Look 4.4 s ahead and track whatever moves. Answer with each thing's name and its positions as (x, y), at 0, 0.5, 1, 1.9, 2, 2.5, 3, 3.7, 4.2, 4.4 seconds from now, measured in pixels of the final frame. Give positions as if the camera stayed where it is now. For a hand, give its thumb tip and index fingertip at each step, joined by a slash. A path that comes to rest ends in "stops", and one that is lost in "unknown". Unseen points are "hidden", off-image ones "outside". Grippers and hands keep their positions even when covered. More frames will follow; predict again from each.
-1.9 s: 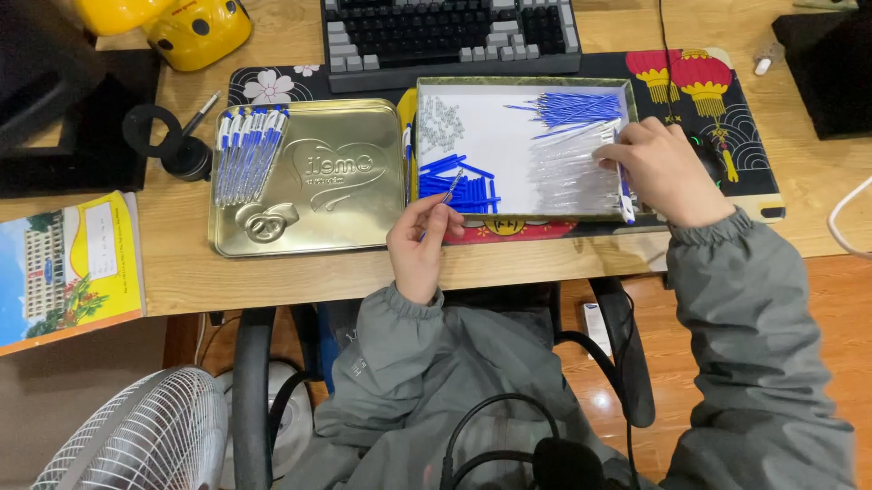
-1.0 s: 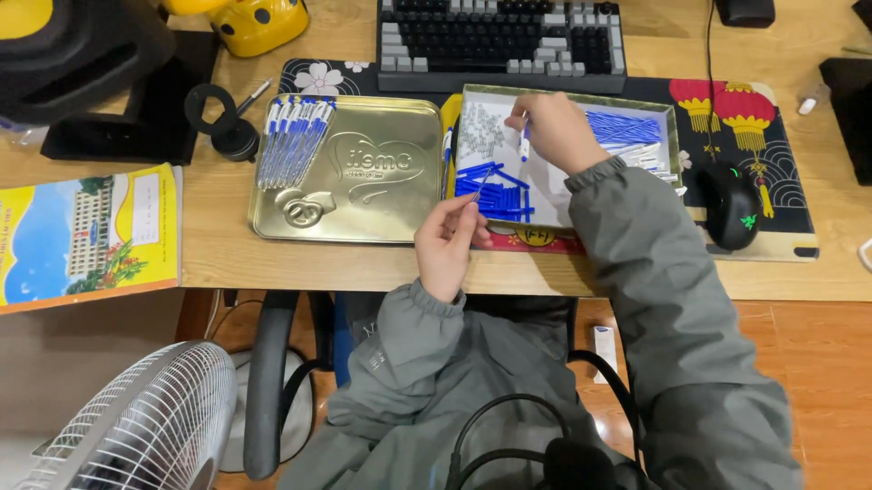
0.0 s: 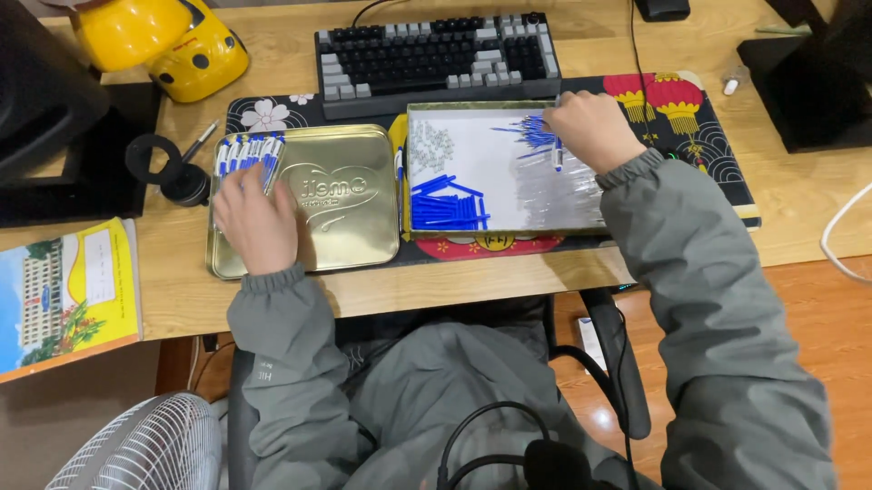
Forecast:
blue and white ballpoint pen: (557, 143) (565, 136) (540, 219) (542, 270) (544, 274) (522, 279) (519, 280) (564, 306) (468, 241) (489, 218)
blue and white ballpoint pen: hidden (265, 177) (393, 193) (428, 229) (433, 232) (436, 244) (436, 245) (436, 239) (365, 226) (376, 216)
blue and white ballpoint pen: (274, 163) (287, 170) (284, 185) stops
blue plastic pen plunger: hidden hidden hidden hidden hidden hidden hidden (513, 277) (430, 211) hidden
left hand: (278, 183)/(258, 164) (283, 201)/(271, 182) (375, 222)/(381, 202) (419, 239)/(410, 220) (427, 242)/(414, 221) (438, 249)/(426, 233) (438, 248)/(432, 231) (429, 235)/(437, 222) (374, 227)/(360, 207) (355, 230)/(324, 210)
right hand: (548, 135)/(557, 124) (581, 122)/(569, 132) (486, 193)/(479, 174) (479, 240)/(475, 221) (468, 250)/(461, 238) (453, 251)/(449, 241) (453, 251)/(446, 248) (510, 298)/(509, 278) (429, 217)/(424, 208) (443, 190)/(436, 187)

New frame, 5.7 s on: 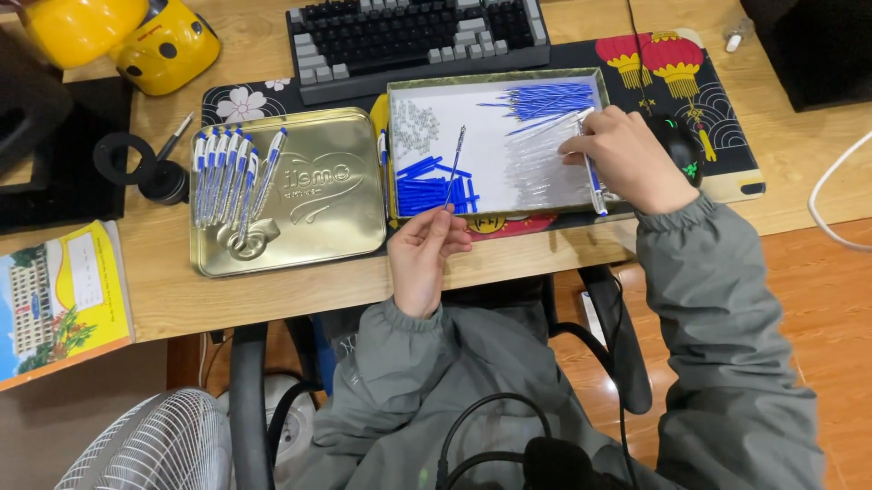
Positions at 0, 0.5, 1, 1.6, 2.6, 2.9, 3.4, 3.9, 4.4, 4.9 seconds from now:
blue and white ballpoint pen: (591, 174) (539, 190) (455, 130) (481, 209) (533, 159) (501, 257) (551, 276) (517, 263) (513, 275) (478, 284)
blue and white ballpoint pen: (268, 171) (268, 171) (268, 171) (268, 171) (297, 173) (440, 231) (432, 235) (431, 233) (427, 235) (435, 247)
thin blue ink refill: (454, 169) (467, 175) (411, 160) (419, 180) (495, 112) hidden hidden hidden hidden hidden
left hand: (444, 215)/(449, 204) (445, 216)/(449, 205) (401, 209)/(406, 198) (415, 212)/(419, 202) (282, 186)/(284, 194) (435, 247)/(442, 215) (418, 238)/(423, 215) (425, 238)/(408, 215) (424, 240)/(409, 223) (440, 239)/(430, 229)
right hand: (567, 160)/(573, 157) (478, 162)/(461, 157) (445, 116)/(451, 120) (414, 188)/(401, 182) (493, 133)/(483, 123) (448, 226)/(443, 226) (525, 226)/(460, 222) (451, 237)/(454, 231) (443, 240)/(443, 236) (434, 246)/(431, 234)

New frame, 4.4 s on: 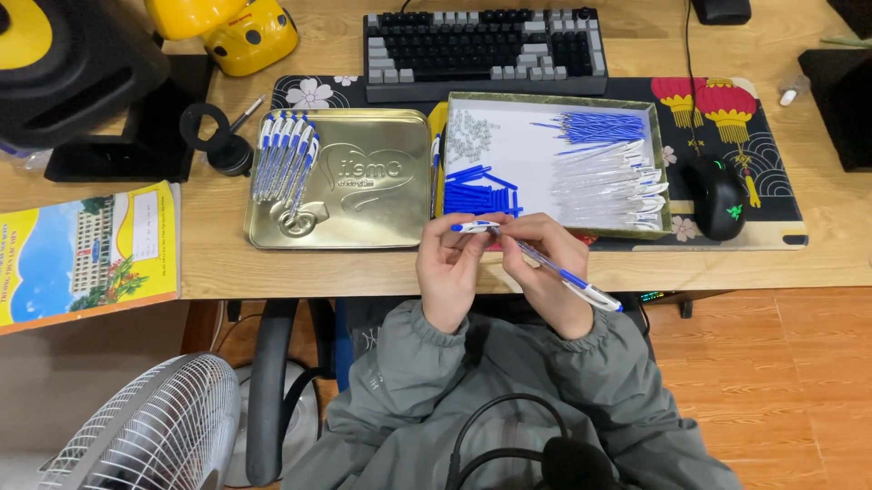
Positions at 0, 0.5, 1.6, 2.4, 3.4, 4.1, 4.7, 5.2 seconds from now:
blue and white ballpoint pen: (567, 276) (534, 279) (488, 212) (564, 187) (653, 176) (522, 131) (517, 211) (614, 132)
blue and white ballpoint pen: (488, 229) (494, 240) (405, 184) (515, 130) (616, 170) hidden hidden hidden
thin blue ink refill: hidden hidden hidden (467, 203) (477, 182) (479, 181) (467, 188) (573, 125)
blue plastic pen plunger: hidden (497, 240) (465, 189) hidden hidden hidden hidden hidden
left hand: (483, 233)/(471, 215) (497, 235)/(492, 222) (387, 201)/(372, 191) (462, 212)/(475, 199) (462, 213)/(475, 203) (466, 213)/(482, 209) (463, 214)/(482, 212) (342, 183)/(326, 161)
right hand: (503, 234)/(504, 230) (495, 239)/(496, 226) (466, 192)/(468, 190) (507, 138)/(505, 134) (626, 149)/(628, 146) (506, 114)/(519, 118) (466, 187)/(461, 186) (610, 119)/(605, 123)

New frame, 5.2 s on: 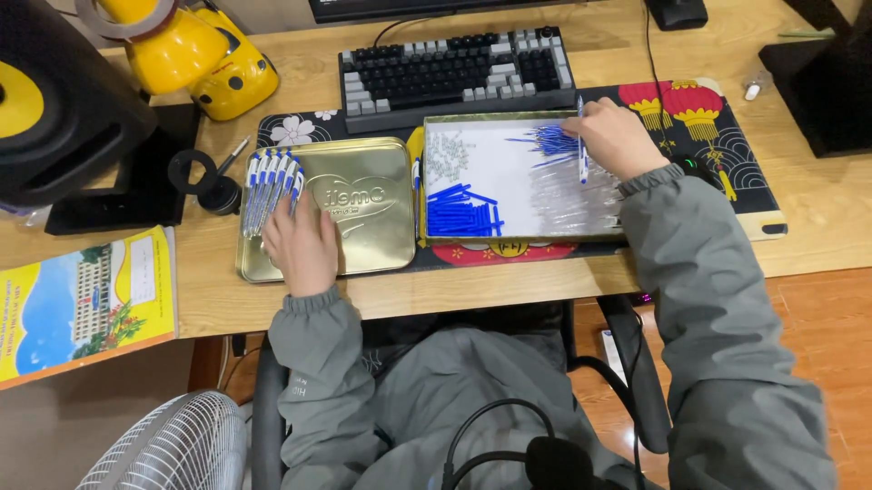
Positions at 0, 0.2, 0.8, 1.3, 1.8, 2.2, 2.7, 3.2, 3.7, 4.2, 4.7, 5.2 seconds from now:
blue and white ballpoint pen: (582, 142) (595, 127) (510, 254) (553, 293) (513, 288) (524, 289) (496, 299) (497, 239) (507, 203) (525, 233) (615, 186) (613, 187)
blue and white ballpoint pen: (292, 195) (305, 197) (465, 237) (448, 245) (442, 245) (445, 243) (456, 266) (397, 244) (397, 217) (484, 190) (591, 175) hidden
blue plastic pen plunger: hidden hidden hidden hidden hidden hidden (460, 267) (464, 211) (437, 179) stops
left hand: (325, 213)/(307, 194) (323, 219)/(308, 203) (451, 254)/(462, 226) (433, 248)/(426, 230) (432, 247)/(427, 231) (438, 249)/(432, 234) (456, 255)/(455, 247) (403, 245)/(392, 233) (379, 238)/(366, 229) (473, 244)/(483, 230) (448, 240)/(458, 228) (453, 241)/(463, 229)
right hand: (576, 130)/(573, 134) (582, 115)/(578, 98) (469, 227)/(465, 223) (514, 243)/(471, 239) (462, 251)/(462, 247) (467, 243)/(458, 245) (453, 266)/(457, 254) (465, 218)/(461, 209) (464, 174)/(454, 171) (467, 194)/(471, 196) (597, 174)/(593, 163) (569, 167)/(566, 155)

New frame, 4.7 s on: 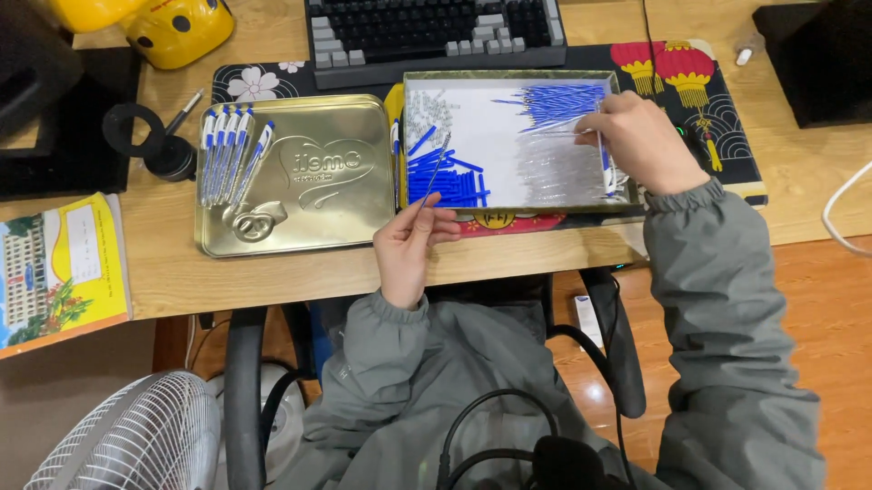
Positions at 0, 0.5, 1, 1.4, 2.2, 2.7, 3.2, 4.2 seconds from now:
blue and white ballpoint pen: (604, 152) (604, 153) (490, 114) (459, 104) (573, 110) (584, 108) (512, 253) (510, 264)
blue and white ballpoint pen: (252, 163) (252, 163) (252, 163) (252, 163) (253, 149) (262, 158) (463, 225) (440, 224)
thin blue ink refill: (436, 170) (445, 174) (427, 159) (424, 129) (529, 100) hidden hidden hidden
left hand: (430, 210)/(440, 196) (435, 211)/(444, 197) (420, 208)/(432, 193) (397, 207)/(424, 191) (279, 164)/(279, 147) (267, 180)/(269, 169) (463, 243)/(458, 207) (435, 227)/(426, 211)
right hand: (586, 139)/(582, 127) (559, 130)/(556, 117) (449, 102)/(459, 116) (418, 84)/(422, 95) (568, 96)/(554, 90) (559, 82)/(555, 74) (457, 219)/(463, 204) (455, 233)/(454, 224)

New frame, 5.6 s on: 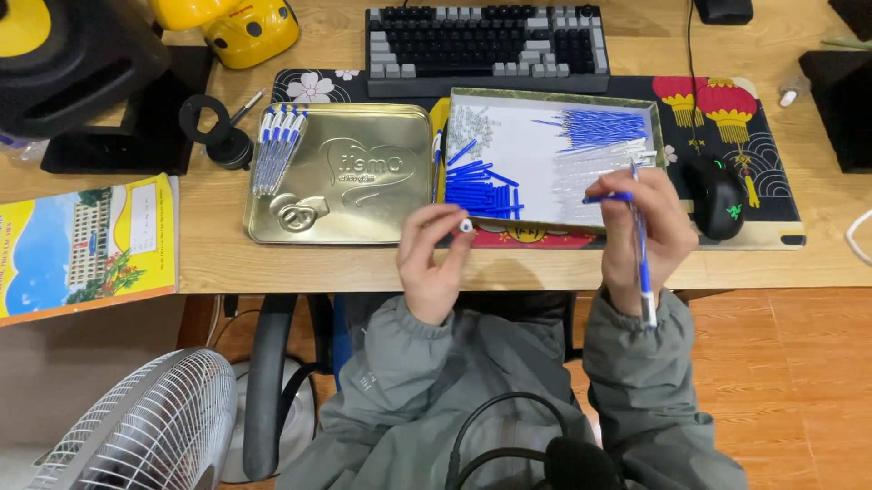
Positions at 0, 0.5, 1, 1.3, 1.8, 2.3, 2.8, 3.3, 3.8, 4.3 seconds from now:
blue and white ballpoint pen: (642, 249) (495, 216) (529, 216) (585, 185) (647, 171) (643, 192) (590, 191) (506, 141) (565, 186) (616, 140)
blue and white ballpoint pen: (466, 226) (407, 199) (477, 176) (529, 132) (612, 138) (614, 168) hidden hidden hidden hidden
thin blue ink refill: hidden hidden hidden (487, 202) (475, 186) (480, 182) (490, 180) (483, 171) (493, 149) (579, 118)
blue plastic pen plunger: (608, 199) (464, 188) hidden hidden hidden hidden hidden hidden hidden hidden
left hand: (471, 227)/(463, 212) (393, 209)/(374, 199) (446, 204)/(448, 190) (482, 223)/(494, 207) (467, 219)/(483, 207) (468, 222)/(481, 205) (473, 220)/(483, 205) (465, 216)/(483, 222) (466, 212)/(473, 182) (306, 161)/(285, 147)
right hand: (608, 196)/(600, 183) (460, 197)/(462, 193) (470, 179)/(469, 178) (515, 134)/(516, 142) (602, 148)/(601, 123) (623, 166)/(633, 168) (533, 162)/(513, 148) (501, 118)/(514, 117) (489, 158)/(483, 157) (607, 118)/(604, 105)

